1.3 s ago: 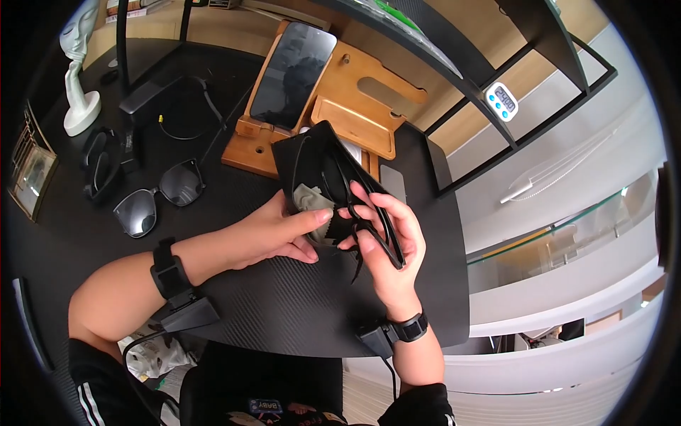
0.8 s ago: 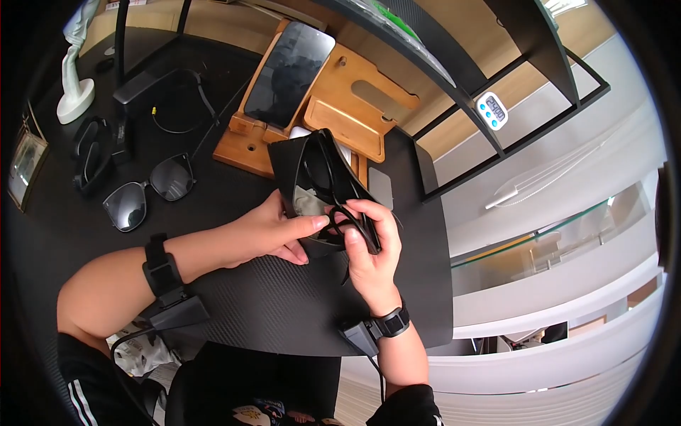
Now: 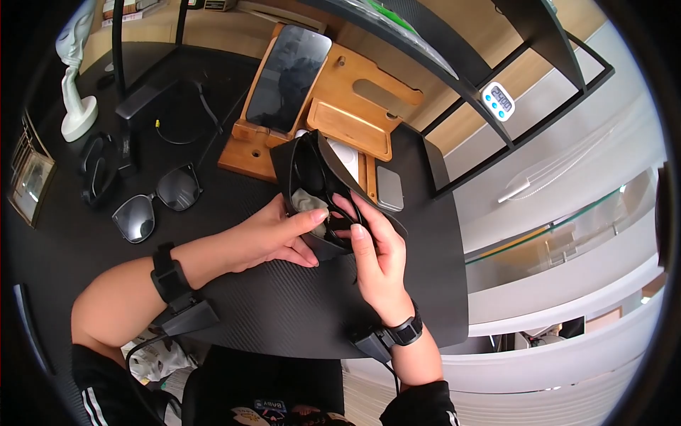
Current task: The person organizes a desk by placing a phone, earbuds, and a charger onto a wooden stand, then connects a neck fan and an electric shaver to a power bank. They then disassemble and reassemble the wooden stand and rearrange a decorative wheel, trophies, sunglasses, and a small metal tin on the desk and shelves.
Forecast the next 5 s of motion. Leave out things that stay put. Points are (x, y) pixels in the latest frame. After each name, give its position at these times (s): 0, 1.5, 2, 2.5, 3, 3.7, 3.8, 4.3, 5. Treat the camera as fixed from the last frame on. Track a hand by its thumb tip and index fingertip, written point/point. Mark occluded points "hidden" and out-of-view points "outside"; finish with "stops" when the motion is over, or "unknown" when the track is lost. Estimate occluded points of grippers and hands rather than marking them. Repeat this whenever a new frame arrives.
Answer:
black leather glasses case: (325, 192) (326, 191) (335, 190) (340, 193) (330, 198) (331, 205) (331, 205) (334, 213) (326, 228)
left hand: (323, 211)/(311, 206) (308, 205)/(308, 204) (311, 203)/(314, 202) (310, 206)/(314, 206) (308, 205)/(307, 207) (314, 205)/(317, 207) (316, 206)/(318, 207) (317, 216)/(318, 211) (311, 230)/(315, 216)
right hand: (355, 227)/(353, 192) (338, 233)/(342, 199) (340, 239)/(354, 196) (342, 242)/(355, 199) (427, 217)/(443, 194) (358, 226)/(356, 214) (354, 229)/(356, 214) (352, 225)/(355, 206) (331, 240)/(358, 196)

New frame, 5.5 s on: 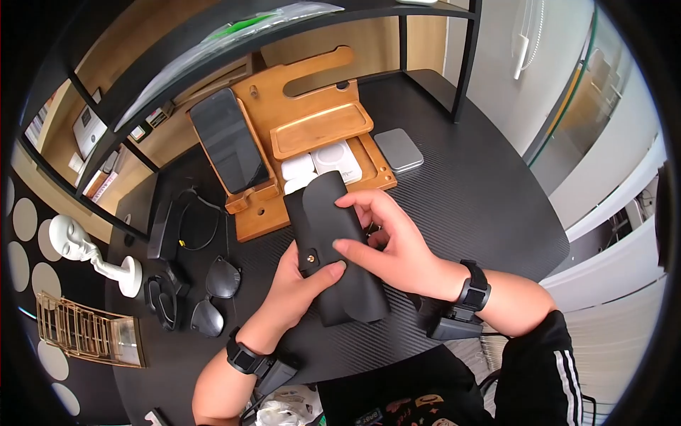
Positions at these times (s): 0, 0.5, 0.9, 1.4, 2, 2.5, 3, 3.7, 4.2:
black leather glasses case: (334, 248) (300, 238) (290, 237) (319, 239) (337, 249) (339, 252) (342, 254) (348, 254) (328, 229)
left hand: (340, 264)/(333, 235) (284, 238)/(305, 231) (272, 238)/(293, 230) (297, 241)/(321, 234) (339, 260)/(325, 222) (344, 267)/(329, 226) (351, 272)/(334, 226) (326, 251)/(331, 225) (302, 238)/(317, 219)
right hand: (342, 249)/(342, 204) (351, 232)/(345, 238) (359, 241)/(333, 227) (355, 235)/(347, 238) (359, 233)/(357, 240) (347, 256)/(344, 249) (345, 258)/(343, 244) (351, 255)/(342, 239) (348, 247)/(346, 188)

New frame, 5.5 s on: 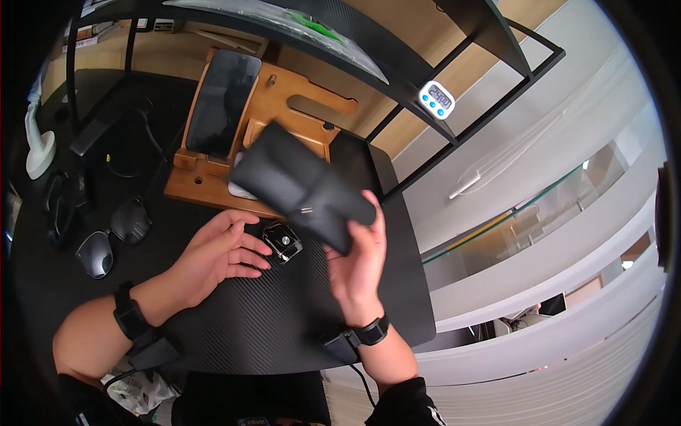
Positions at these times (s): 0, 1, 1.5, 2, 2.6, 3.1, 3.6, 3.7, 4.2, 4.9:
black leather glasses case: (302, 186) (357, 166) (356, 172) stops
left hand: (237, 220)/(253, 222) (245, 231)/(256, 230) stops
right hand: (350, 221)/(366, 191) (374, 174)/(379, 171) (374, 182)/(381, 172) (375, 179)/(378, 170) (349, 194)/(363, 171) (331, 229)/(337, 199) (330, 216)/(339, 191) (338, 203)/(357, 183) (346, 186)/(360, 182) (324, 213)/(341, 187)

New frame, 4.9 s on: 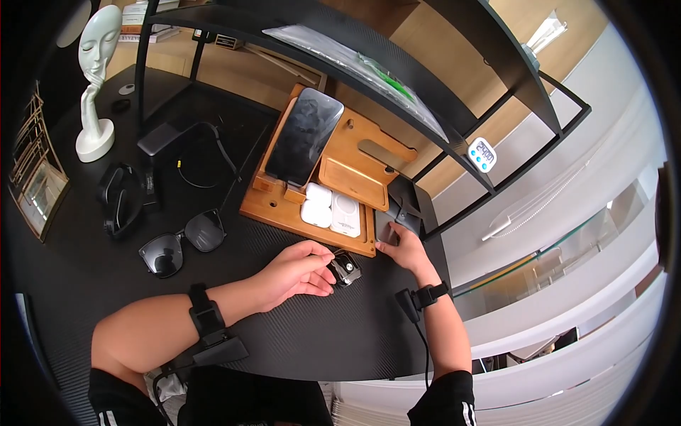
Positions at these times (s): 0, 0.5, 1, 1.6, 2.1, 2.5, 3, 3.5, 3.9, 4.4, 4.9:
black sunglasses with dark lenses: (183, 241) (183, 241) (183, 241) (183, 241) (183, 241) (183, 241) (183, 241) (190, 240) (201, 236) (291, 277) (307, 281)
right hand: (377, 246)/(392, 224) (398, 228)/(411, 224) (396, 227)/(406, 222) (356, 246)/(349, 262) (332, 265)/(341, 283) (328, 272)/(322, 306) (305, 284)/(305, 306) (301, 290)/(300, 305) (302, 291)/(293, 284) (301, 299)/(291, 263) (315, 294)/(300, 264)

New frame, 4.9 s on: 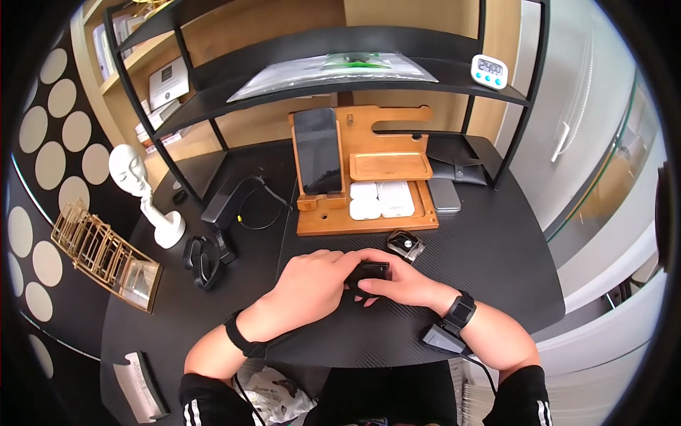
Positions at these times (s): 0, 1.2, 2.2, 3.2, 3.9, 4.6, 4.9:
black sunglasses with dark lenses: (364, 273) (348, 262) (353, 270) (356, 268) (381, 272) (368, 282) (367, 284)
left hand: (339, 277)/(355, 262) (352, 260)/(356, 237) (357, 276)/(360, 234) (363, 281)/(358, 251) (371, 294)/(359, 251) (164, 314)/(147, 295) (114, 380)/(102, 372)
right hand: (360, 282)/(346, 260) (413, 221)/(359, 265) (407, 223)/(352, 250) (424, 233)/(343, 250) (372, 258)/(348, 265) (373, 249)/(340, 266) (372, 252)/(341, 269)

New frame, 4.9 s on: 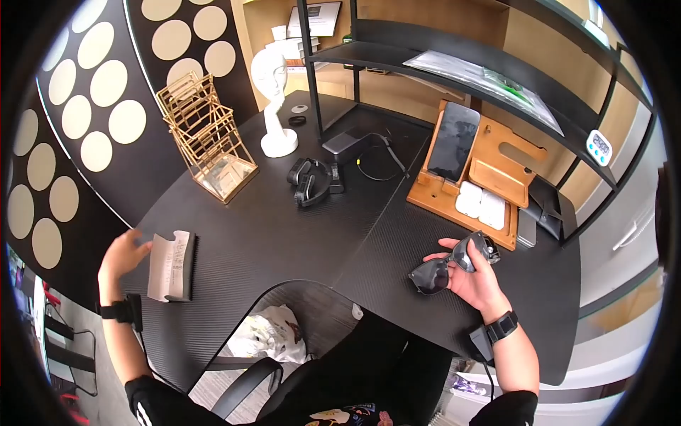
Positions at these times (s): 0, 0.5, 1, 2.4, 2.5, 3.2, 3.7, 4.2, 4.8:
black sunglasses with dark lenses: (448, 265) (447, 266) (460, 268) (507, 252) (506, 252) (501, 254) (532, 254) (528, 243) (518, 250)
beige glasses case: (171, 266) (172, 261) (364, 235) (459, 213) (457, 212) (451, 209) (456, 221) (472, 236) (456, 236)
left hand: (151, 247)/(140, 236) (151, 256)/(148, 255) (343, 206)/(342, 201) (450, 198)/(447, 198) (446, 195)/(443, 192) (420, 197)/(431, 205) (423, 203)/(432, 213) unknown
right hand: (473, 238)/(440, 241) (471, 239)/(439, 242) (480, 243)/(454, 259) (502, 234)/(497, 232) (501, 234)/(496, 232) (499, 233)/(492, 230) (537, 235)/(532, 229) (510, 232)/(523, 220) (522, 235)/(509, 224)

